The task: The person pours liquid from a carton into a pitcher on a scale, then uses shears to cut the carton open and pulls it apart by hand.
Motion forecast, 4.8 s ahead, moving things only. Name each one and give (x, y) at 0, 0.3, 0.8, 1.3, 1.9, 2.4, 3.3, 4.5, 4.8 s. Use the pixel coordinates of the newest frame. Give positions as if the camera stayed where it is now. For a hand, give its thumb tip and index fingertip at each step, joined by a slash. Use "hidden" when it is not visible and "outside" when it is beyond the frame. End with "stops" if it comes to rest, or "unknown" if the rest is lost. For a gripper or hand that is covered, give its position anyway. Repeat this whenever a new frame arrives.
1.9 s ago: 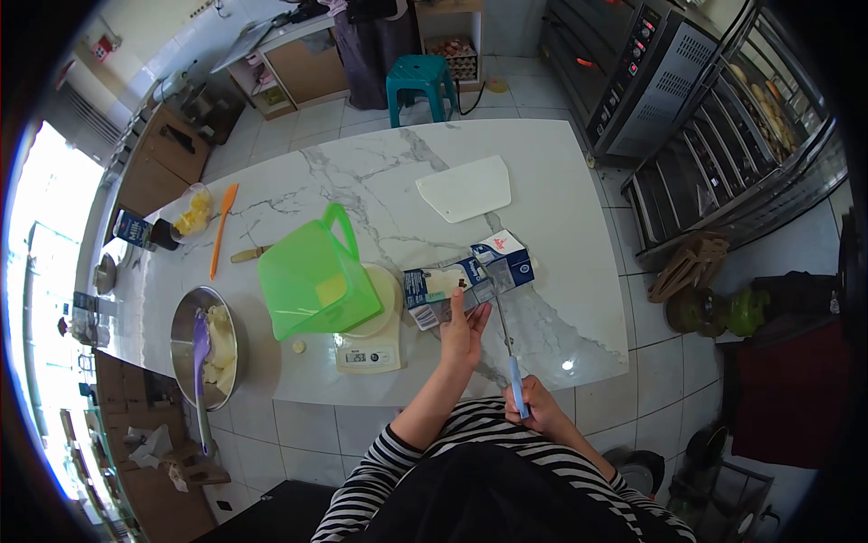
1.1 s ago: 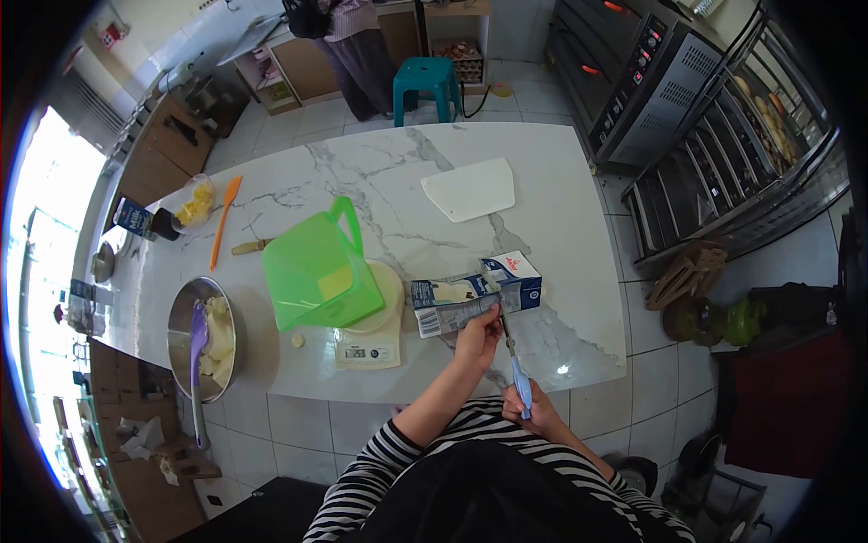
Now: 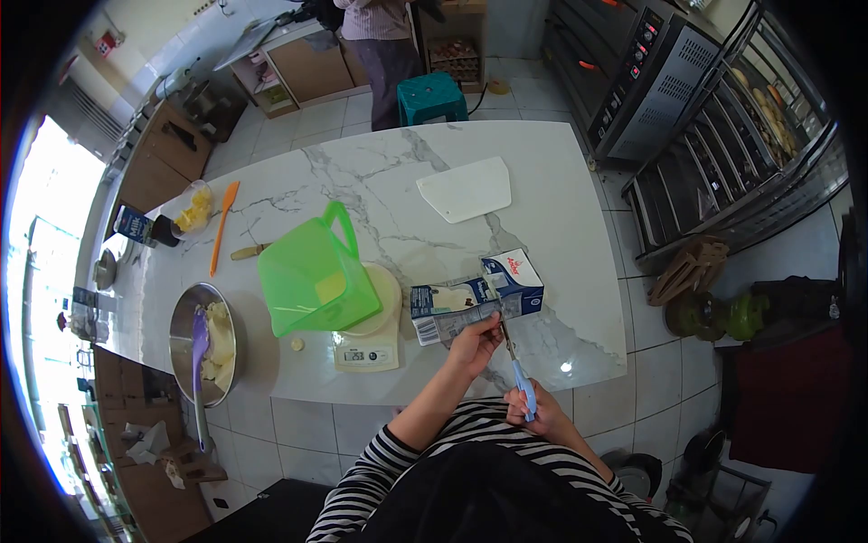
blue-handled kitchen shears: (518, 368) (518, 367) (525, 361) (519, 360) (529, 354) (523, 363) (528, 359) stops
left hand: (494, 312)/(494, 311) (494, 310)/(494, 311) (489, 309)/(492, 312) (498, 316)/(499, 319) (492, 310)/(497, 316) (498, 316)/(502, 321) stops
right hand: (523, 392)/(528, 405) (523, 391)/(524, 402) (550, 380)/(543, 401) (531, 375)/(529, 399) (558, 365)/(552, 389) (545, 384)/(533, 401) (544, 368)/(534, 391) (535, 364)/(532, 387) (532, 366)/(530, 389)

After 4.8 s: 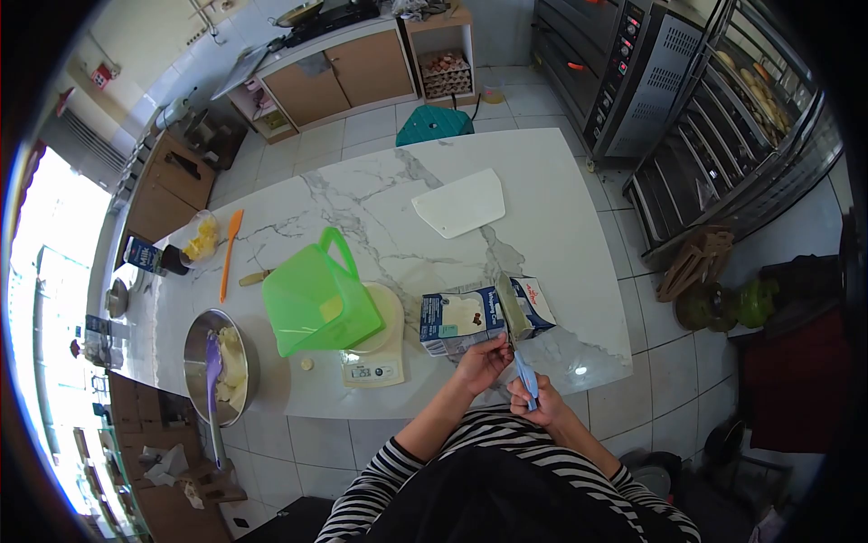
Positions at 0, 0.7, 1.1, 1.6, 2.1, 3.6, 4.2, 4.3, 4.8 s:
blue-handled kitchen shears: (521, 364) (517, 365) (520, 360) (516, 366) (517, 364) (553, 315) stops
blue and white cream carton: (465, 318) (462, 319) (459, 319) (460, 323) (452, 323) (474, 335) (474, 343) (478, 343) (466, 345)
left hand: (500, 332)/(504, 334) (498, 333)/(501, 335) (495, 333)/(497, 336) (497, 338)/(500, 339) (487, 337)/(492, 343) (480, 361)/(481, 373) (445, 370)/(446, 389) (440, 384)/(438, 393) (454, 359)/(445, 334)
right hand: (531, 373)/(531, 396) (522, 370)/(526, 393) (524, 371)/(526, 392) (524, 366)/(520, 383) (542, 370)/(529, 395) (485, 362)/(565, 314) (516, 383)/(535, 324) (519, 384)/(542, 325) (531, 398)/(548, 329)

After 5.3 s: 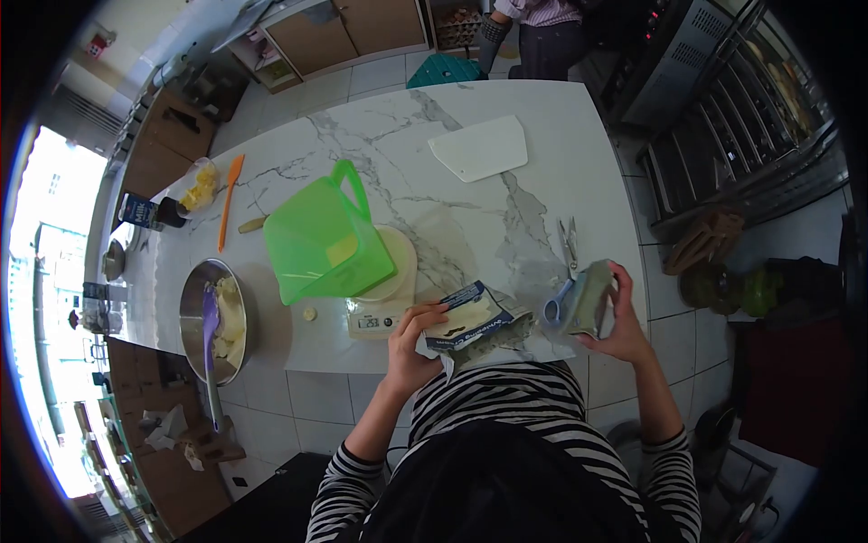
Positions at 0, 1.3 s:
blue and white cream carton: (473, 324) (501, 352)
carton top piece: (590, 300) (527, 253)
left hand: (448, 343)/(443, 315) (490, 386)/(497, 292)
right hand: (579, 335)/(609, 263) (522, 407)/(506, 286)

